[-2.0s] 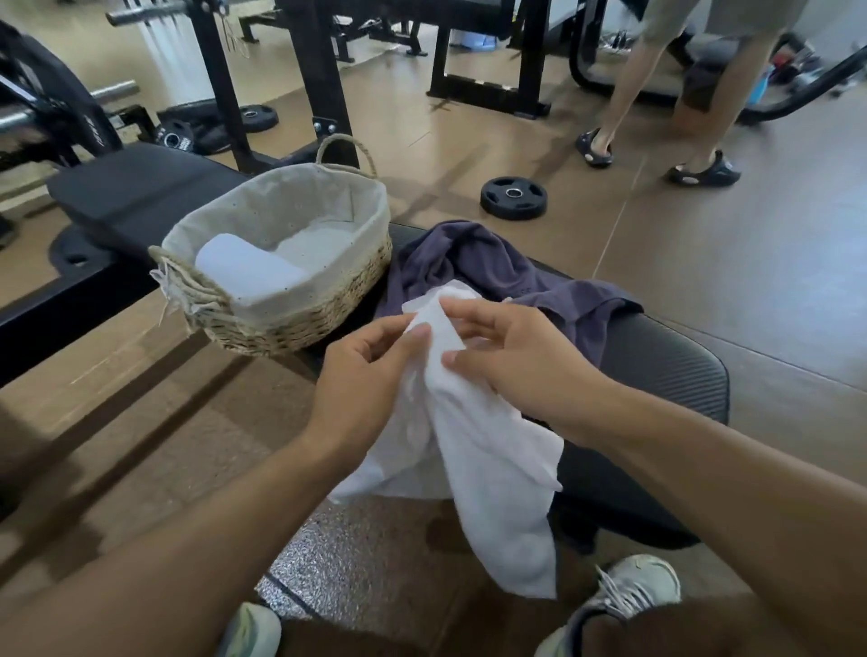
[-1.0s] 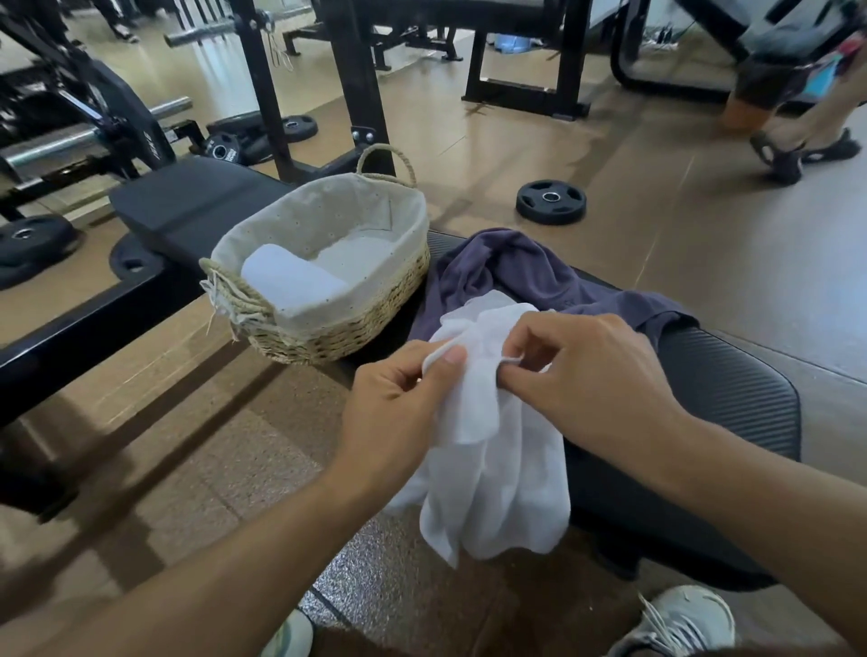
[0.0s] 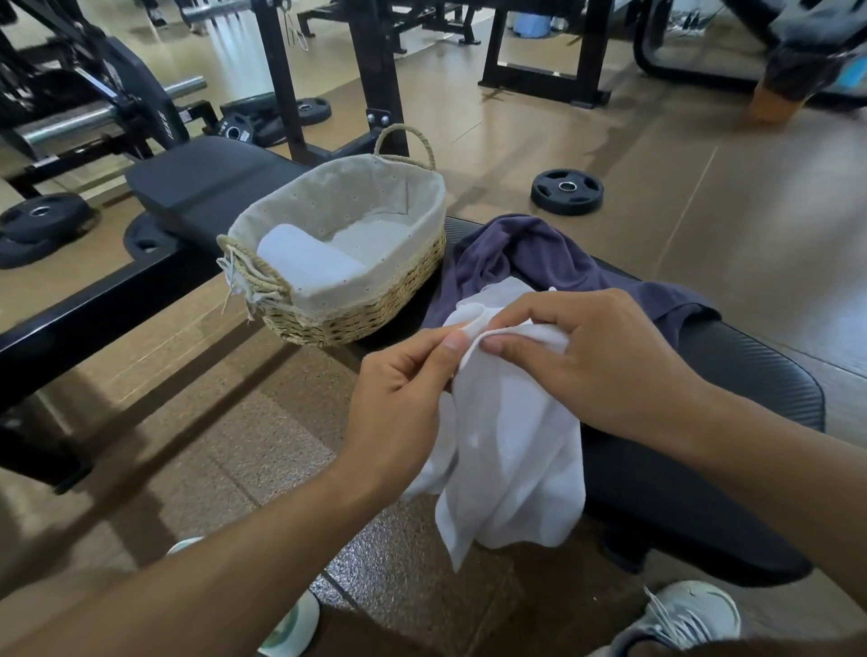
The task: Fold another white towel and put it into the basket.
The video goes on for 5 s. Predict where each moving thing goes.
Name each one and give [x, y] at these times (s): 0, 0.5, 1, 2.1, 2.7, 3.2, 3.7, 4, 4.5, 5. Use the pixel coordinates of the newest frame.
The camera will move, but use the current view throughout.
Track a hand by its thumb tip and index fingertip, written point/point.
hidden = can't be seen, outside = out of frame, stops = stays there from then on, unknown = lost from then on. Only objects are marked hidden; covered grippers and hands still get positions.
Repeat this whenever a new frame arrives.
white towel: [504, 433] [506, 438] [506, 443] [463, 421] [433, 415] [433, 416] [455, 446] [360, 495] [435, 517] [446, 431]
left hand: [459, 336]/[483, 331] [492, 366]/[489, 346] [493, 366]/[485, 348] [356, 281]/[350, 272] [282, 295]/[282, 285] [288, 309]/[290, 300] [299, 356]/[332, 359] [378, 369]/[381, 377] [434, 435]/[428, 437] [328, 306]/[335, 308]
right hand: [490, 330]/[476, 329] [495, 331]/[481, 337] [497, 333]/[480, 348] [512, 412]/[540, 363] [567, 371]/[550, 351] [583, 375]/[580, 352] [646, 316]/[667, 366] [546, 417]/[535, 398] [448, 493]/[457, 477] [525, 437]/[553, 427]

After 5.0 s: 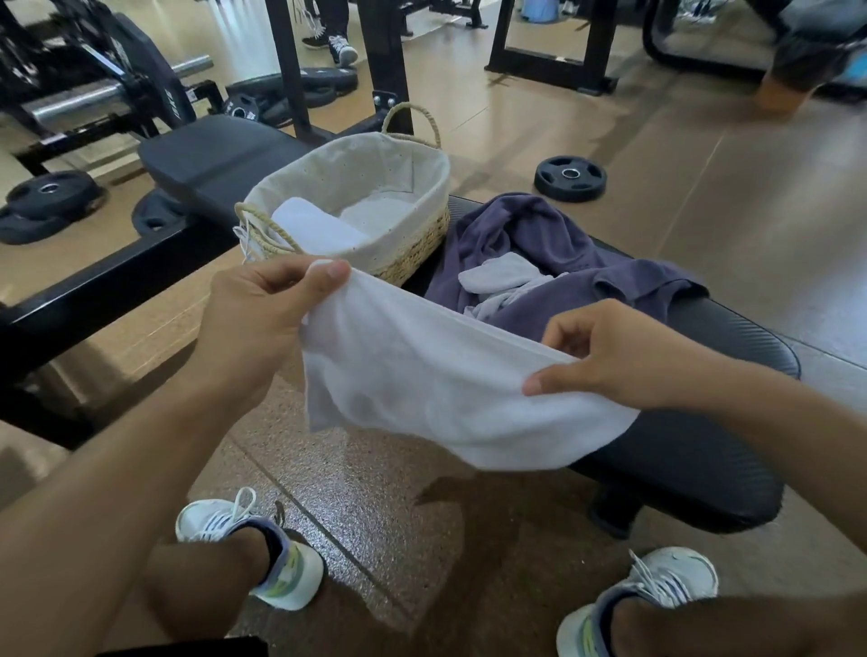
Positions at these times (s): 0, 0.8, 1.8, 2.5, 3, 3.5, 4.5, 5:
white towel: [447, 379] [516, 392] [442, 426] [468, 435] [463, 435] [458, 410] [412, 473] [420, 445]
left hand: [342, 263]/[348, 267] [386, 346]/[359, 334] [456, 354]/[423, 360] [466, 375]/[463, 373] [475, 390]/[455, 377] [426, 362]/[414, 347] [443, 392]/[415, 392] [421, 423]/[432, 385]
right hand: [518, 388]/[544, 380] [623, 266]/[617, 280] [467, 414]/[445, 386] [482, 383]/[477, 374] [483, 401]/[491, 376] [525, 400]/[536, 385] [423, 532]/[401, 483] [457, 440]/[434, 365]

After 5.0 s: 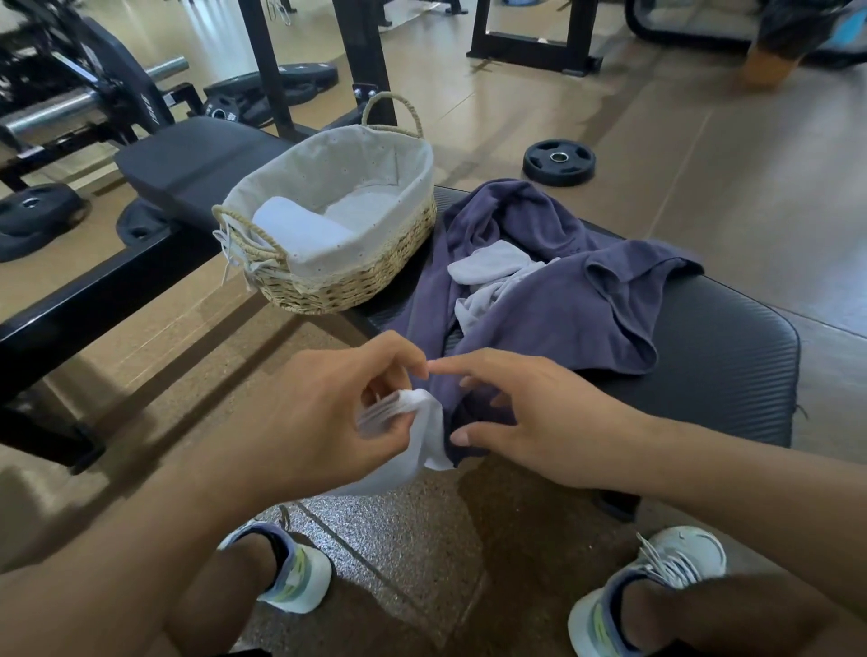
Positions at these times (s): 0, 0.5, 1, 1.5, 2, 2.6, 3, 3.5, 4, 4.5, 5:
white towel: [413, 444] [411, 458] [506, 379] [522, 343] [519, 346] [518, 347] [516, 343] [524, 355] [522, 356] [524, 352] [525, 361]
left hand: [413, 422]/[421, 382] [386, 361]/[370, 331] [351, 295]/[334, 271] [389, 316]/[383, 300] [383, 307]/[377, 302] [385, 315]/[381, 307] [394, 310]/[380, 305] [400, 326]/[395, 317] [399, 318]/[390, 309] [412, 336]/[390, 324] [388, 352]/[335, 331]
right hand: [453, 437]/[425, 360] [426, 469]/[452, 427] [571, 390]/[578, 357] [616, 290]/[640, 286] [625, 269]/[662, 267] [629, 268]/[626, 272] [633, 256]/[641, 257] [644, 301]/[646, 301] [636, 299]/[638, 300] [637, 293]/[656, 288] [690, 276]/[671, 284]

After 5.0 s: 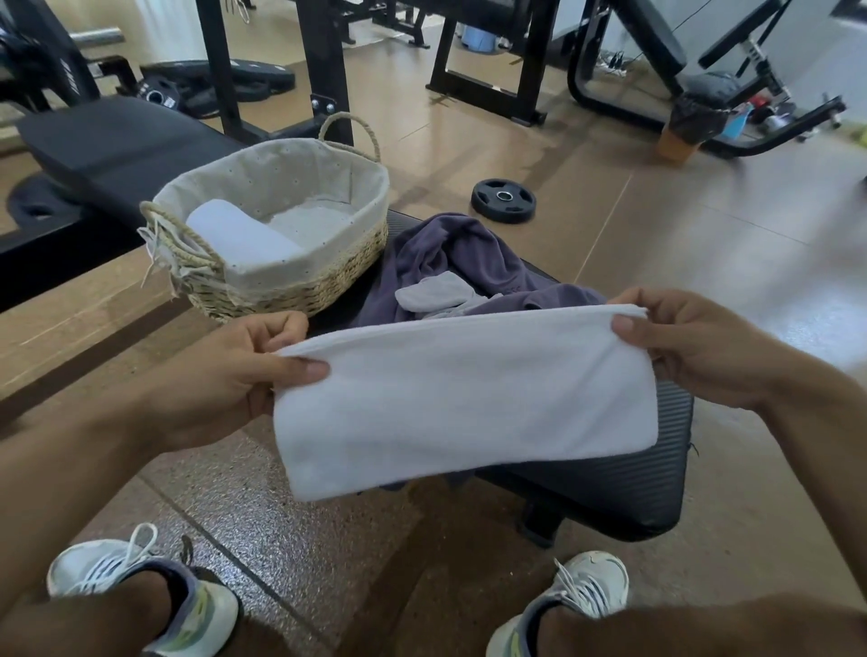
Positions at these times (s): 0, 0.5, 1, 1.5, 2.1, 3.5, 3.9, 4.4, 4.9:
white towel: [467, 396] [466, 399] [471, 377] [452, 377] [432, 392] [471, 390] [469, 399] [465, 373] [456, 363]
left hand: [331, 378]/[274, 351] [337, 344]/[345, 360] [318, 328]/[341, 337] [353, 312]/[376, 322] [409, 320]/[430, 315] [431, 405]/[420, 347] [453, 384]/[420, 355] [444, 358]/[424, 315] [407, 346]/[409, 321]
right hand: [616, 328]/[599, 331] [563, 332]/[559, 341] [556, 344]/[559, 323] [497, 302]/[521, 303] [435, 318]/[449, 330] [500, 361]/[499, 318] [491, 411]/[481, 357] [484, 356]/[481, 325] [494, 350]/[472, 320]

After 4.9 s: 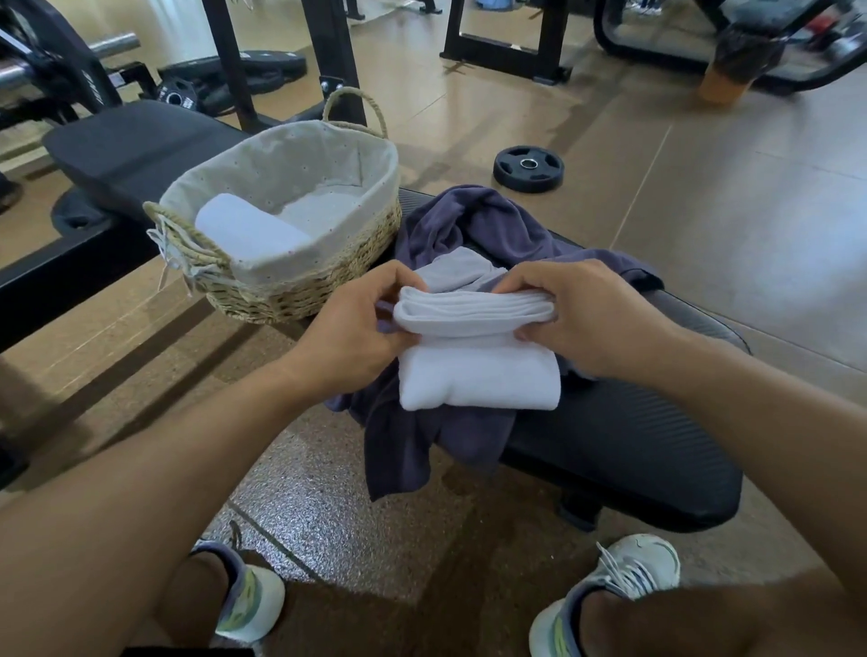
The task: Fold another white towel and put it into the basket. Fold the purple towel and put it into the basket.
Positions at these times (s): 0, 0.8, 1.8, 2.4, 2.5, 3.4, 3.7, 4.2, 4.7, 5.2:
white towel: [477, 350] [470, 378] [414, 343] [281, 274] [268, 259] [286, 209] [291, 213] [279, 219] [280, 218] [290, 203]
left hand: [424, 334]/[423, 307] [418, 406]/[429, 357] [406, 349]/[386, 284] [227, 202]/[221, 192] [191, 173]/[198, 162] [251, 238]/[157, 163] [250, 240]/[159, 163] [253, 240]/[164, 165] [253, 240]/[165, 167] [267, 232]/[211, 166]
right hand: [518, 333]/[491, 302] [517, 439]/[503, 352] [414, 354]/[394, 300] [325, 263]/[301, 244] [326, 246]/[298, 226] [308, 215]/[338, 214] [334, 208]/[273, 172] [332, 229]/[255, 204] [329, 231]/[279, 183] [325, 171]/[281, 140]

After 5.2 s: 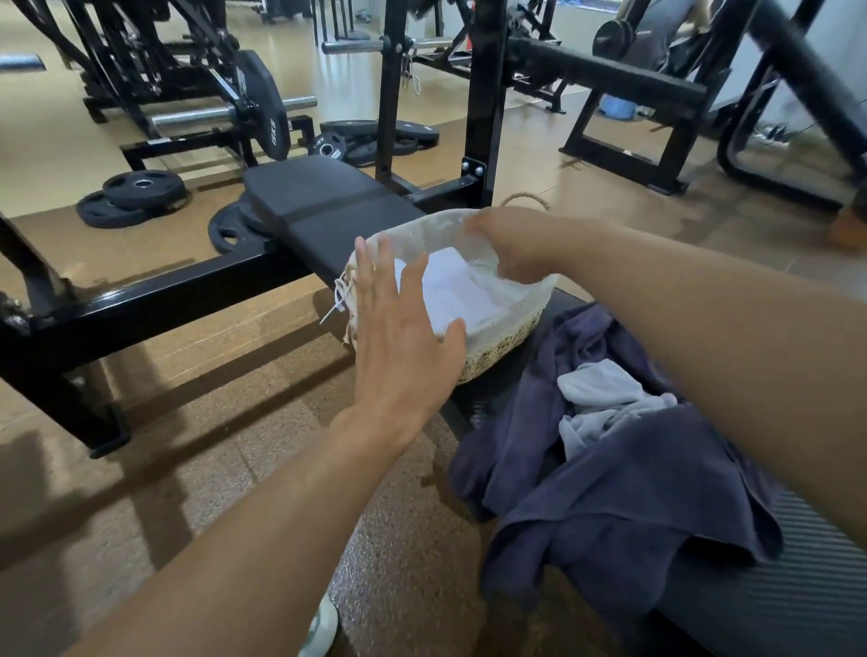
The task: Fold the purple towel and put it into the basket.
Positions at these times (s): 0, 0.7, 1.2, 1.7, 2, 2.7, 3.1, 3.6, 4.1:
purple towel: [637, 488] [637, 488] [637, 488] [686, 478] [678, 468] [673, 520] [655, 518] [633, 492] [653, 503]
left hand: [457, 317]/[428, 252] [589, 516]/[570, 457] [584, 516]/[568, 487] [616, 420]/[606, 426] [612, 441]/[594, 405] [663, 473]/[656, 445] [639, 474]/[643, 408] [561, 406]/[564, 401] [564, 420]/[580, 378]
right hand: [502, 265]/[466, 228] [637, 525]/[610, 418] [709, 508]/[639, 431] [788, 419]/[768, 411] [764, 402]/[753, 406] [649, 457]/[629, 463] [668, 518]/[637, 453] [704, 505]/[648, 451] [700, 464]/[701, 459]

